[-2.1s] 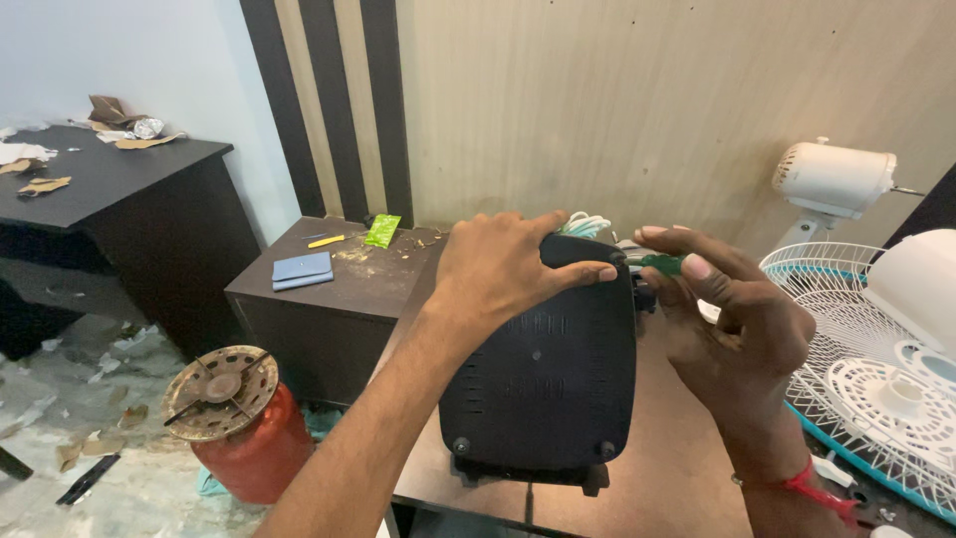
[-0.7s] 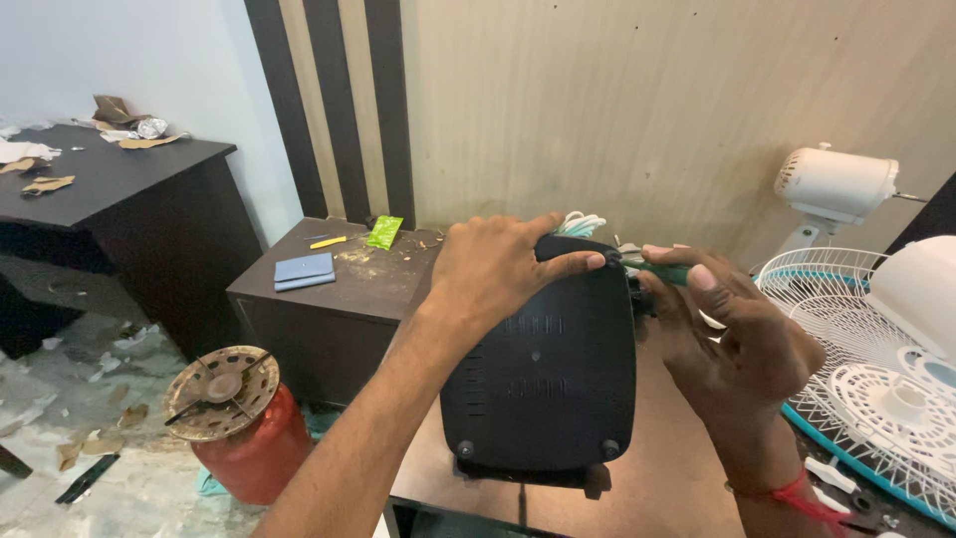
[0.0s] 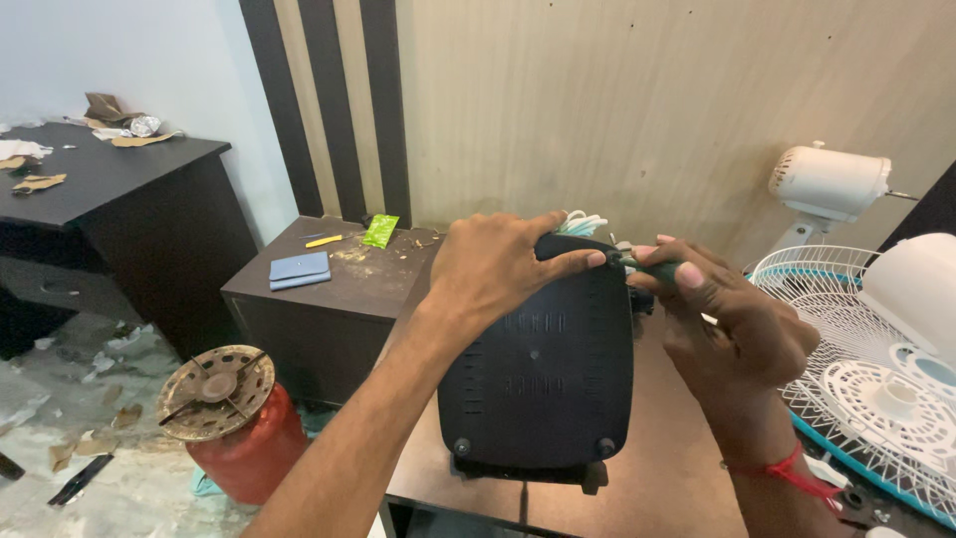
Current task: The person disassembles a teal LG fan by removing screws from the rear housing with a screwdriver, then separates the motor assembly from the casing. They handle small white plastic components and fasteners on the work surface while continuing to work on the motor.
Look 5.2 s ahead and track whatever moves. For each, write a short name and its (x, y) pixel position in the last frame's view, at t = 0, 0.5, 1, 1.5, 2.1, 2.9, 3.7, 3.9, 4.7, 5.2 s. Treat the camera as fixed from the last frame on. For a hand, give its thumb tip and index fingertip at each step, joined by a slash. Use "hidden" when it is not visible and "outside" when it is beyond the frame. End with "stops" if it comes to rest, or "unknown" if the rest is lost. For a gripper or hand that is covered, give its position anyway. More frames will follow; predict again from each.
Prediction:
teal fan stand with black base plate: (535, 356) (534, 355) (533, 355) (541, 352) (548, 352) (554, 354) (551, 355) (551, 356) (567, 358) (554, 357)
green screwdriver: (657, 271) (671, 269) (650, 272) (653, 276) (567, 303) (511, 287) (477, 282) (491, 273) (695, 440) (701, 493)
left hand: (600, 273)/(557, 224) (595, 270)/(555, 223) (597, 271)/(555, 222) (572, 303)/(552, 213) (516, 324)/(515, 234) (520, 325)/(524, 236) (517, 317)/(520, 235) (522, 318)/(523, 232) (521, 376)/(507, 315) (508, 376)/(504, 336)
right hand: (653, 263)/(685, 264) (658, 266)/(704, 264) (648, 268)/(664, 266) (649, 282)/(689, 281) (568, 315)/(600, 288) (518, 300)/(548, 293) (471, 294)/(483, 281) (476, 285)/(508, 274) (712, 449)/(729, 413) (745, 499)/(700, 474)

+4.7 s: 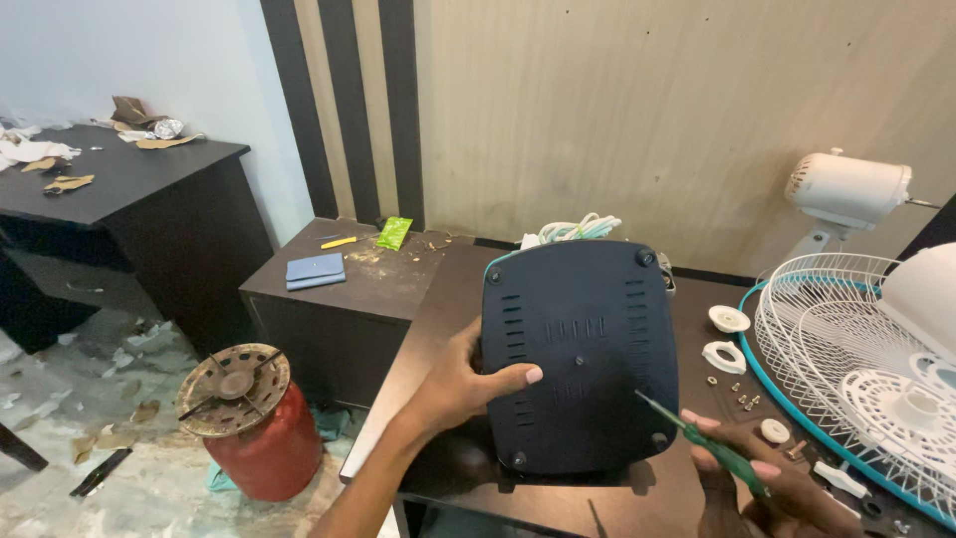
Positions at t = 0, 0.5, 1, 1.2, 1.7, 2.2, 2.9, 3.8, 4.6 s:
green screwdriver: (705, 442) (710, 496) (716, 501) (717, 499) (713, 500) (699, 502) (678, 460) (562, 502) (529, 484)
left hand: (533, 378)/(518, 318) (521, 378)/(516, 338) (521, 375)/(516, 338) (521, 374)/(515, 338) (521, 373)/(516, 341) (524, 374)/(519, 341) (530, 373)/(526, 326) (538, 374)/(533, 330) (535, 372)/(532, 338)
right hand: (722, 452)/(739, 416) (754, 502)/(709, 477) (720, 511)/(752, 500) (716, 512)/(751, 499) (712, 504)/(734, 494) (688, 516)/(719, 504) (686, 503)/(687, 478) outside/(576, 526) (524, 522)/(525, 498)

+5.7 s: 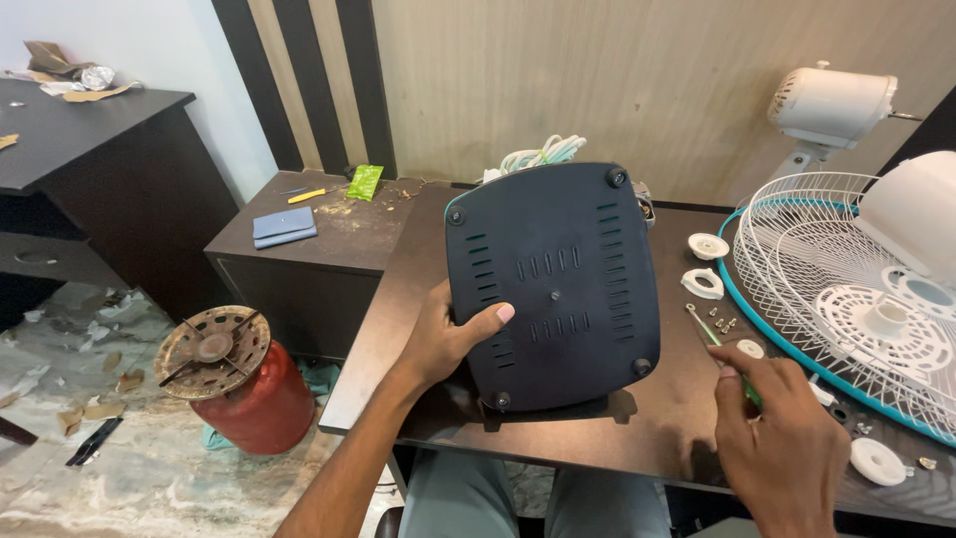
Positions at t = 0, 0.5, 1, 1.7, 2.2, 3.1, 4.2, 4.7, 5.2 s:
teal fan stand with black base plate: (553, 291) (553, 292) (523, 301) (437, 279) (431, 274) (422, 276) (405, 271) (405, 270) (428, 202)
green screwdriver: (729, 362) (740, 373) (774, 363) stops
fan motor with white bracket: (644, 205) (644, 205) (644, 205) (644, 205) (605, 195) (619, 207) (617, 214) (633, 215) (686, 192)
left hand: (504, 313)/(504, 290) (505, 314)/(504, 292) (470, 319)/(473, 282) (384, 268)/(391, 249) (421, 164)/(399, 110) (515, 260)/(509, 220) (502, 222)/(498, 201) (513, 217)/(505, 208) (542, 198)/(542, 154)
right hand: (725, 373)/(721, 347) (714, 375)/(732, 354) (626, 270)/(628, 247) (549, 238)/(581, 203) (594, 219)/(619, 187) (612, 235)/(658, 198) (605, 242)/(651, 198) (632, 242)/(655, 196) (675, 225)/(704, 191)

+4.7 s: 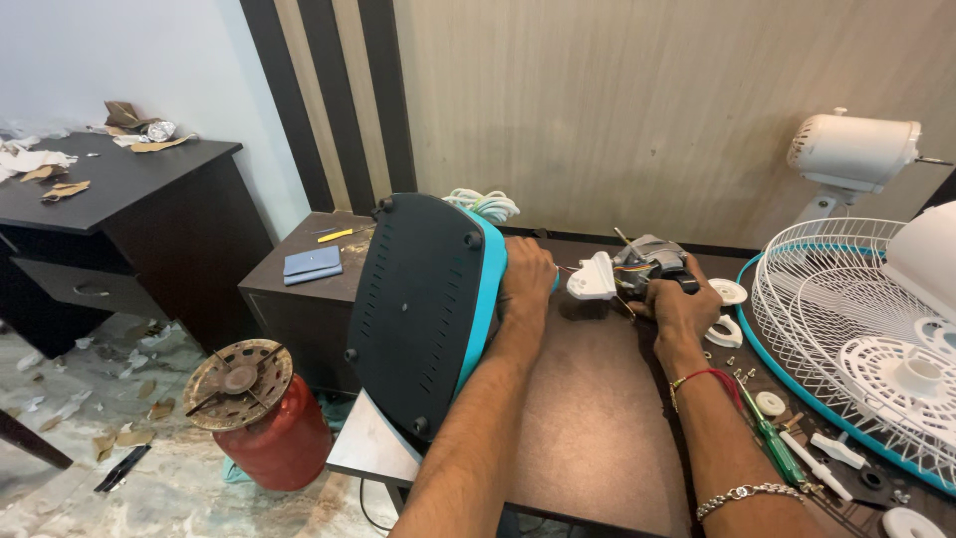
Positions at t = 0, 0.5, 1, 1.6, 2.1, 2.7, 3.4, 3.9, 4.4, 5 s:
teal fan stand with black base plate: (427, 309) (452, 247) (420, 258) (409, 259) (401, 220) (448, 224) (476, 227) stops
fan motor with white bracket: (648, 267) (700, 248) (685, 250) (667, 274) (660, 314) (687, 387) (663, 403) (664, 402) (661, 406) (648, 398)
left hand: (533, 262)/(526, 253) (561, 246)/(561, 205) (549, 249)/(543, 231) (526, 284)/(544, 258) (506, 288)/(523, 261) (541, 313)/(565, 284) (538, 333)/(578, 322) (532, 338)/(575, 315) (524, 347)/(586, 309) (534, 355)/(581, 307)
right hand: (650, 292)/(674, 247) (694, 276)/(723, 244) (687, 277)/(702, 268) (671, 301)/(703, 267) (643, 343)/(707, 307) (648, 407)/(750, 405) (600, 427)/(720, 427) (647, 461)/(760, 410) (631, 480)/(709, 343) (614, 455)/(698, 340)

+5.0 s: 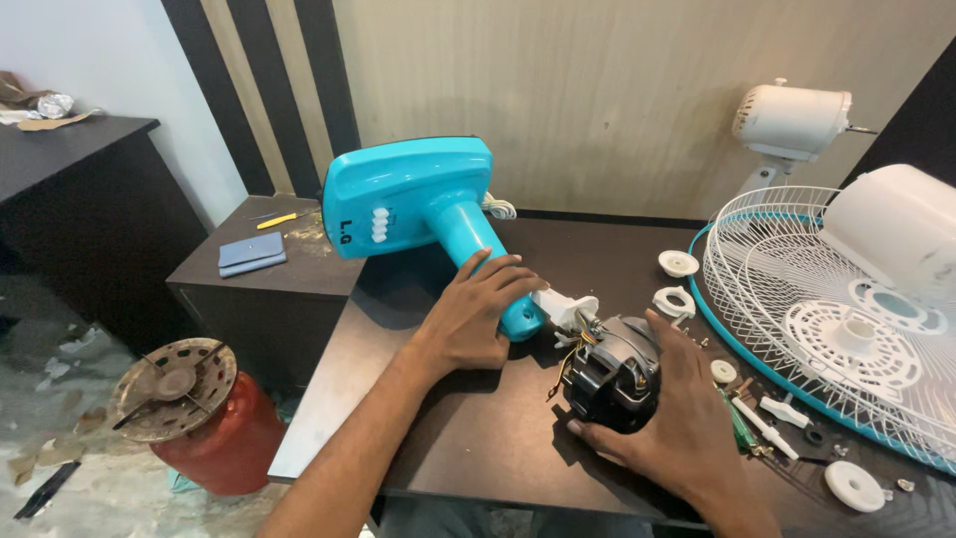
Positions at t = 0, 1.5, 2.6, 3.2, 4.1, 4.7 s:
fan motor with white bracket: (612, 371) (625, 336) (608, 308) stops
white plastic gear disc: (854, 486) (854, 486) (854, 486) (854, 486) (898, 468) (775, 416)
left hand: (496, 336)/(542, 284) (512, 394)/(549, 354) (534, 342)/(538, 316) (546, 294)/(555, 289) (543, 297)/(551, 292) (551, 308)/(556, 302)
right hand: (582, 430)/(658, 309) (656, 400)/(632, 287) (727, 364)/(726, 306) (880, 511)/(886, 445) (872, 505)/(897, 431) (738, 445)/(756, 385)

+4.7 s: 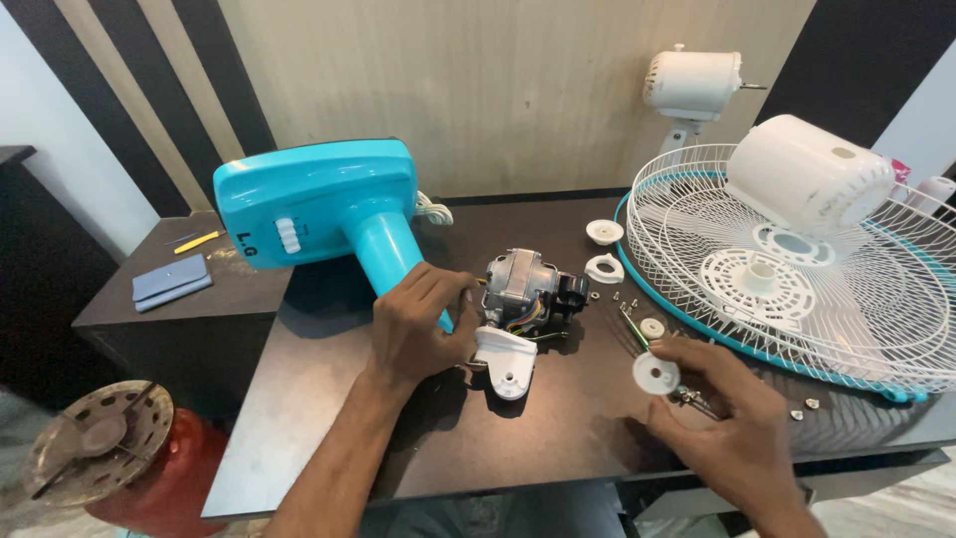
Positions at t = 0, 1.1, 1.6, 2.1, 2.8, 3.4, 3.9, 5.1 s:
fan motor with white bracket: (526, 294) (526, 294) (526, 294) (523, 283) (511, 277) (501, 275) stops
white plastic gear disc: (656, 374) (583, 323) (598, 307) (597, 278) (582, 283) (570, 283) (573, 283) (535, 319)
left hand: (467, 299)/(469, 292) (486, 332)/(497, 305) (522, 411)/(520, 333) (516, 378)/(512, 315) (522, 365)/(503, 302) (464, 325)/(473, 272) (470, 327)/(488, 293) (475, 310)/(482, 287)
right hand: (654, 402)/(663, 344) (585, 330)/(599, 298) (598, 316)/(608, 303) (571, 307)/(591, 263) (559, 287)/(559, 266) (547, 283)/(544, 265) (554, 284)/(549, 265) (559, 328)/(554, 311)

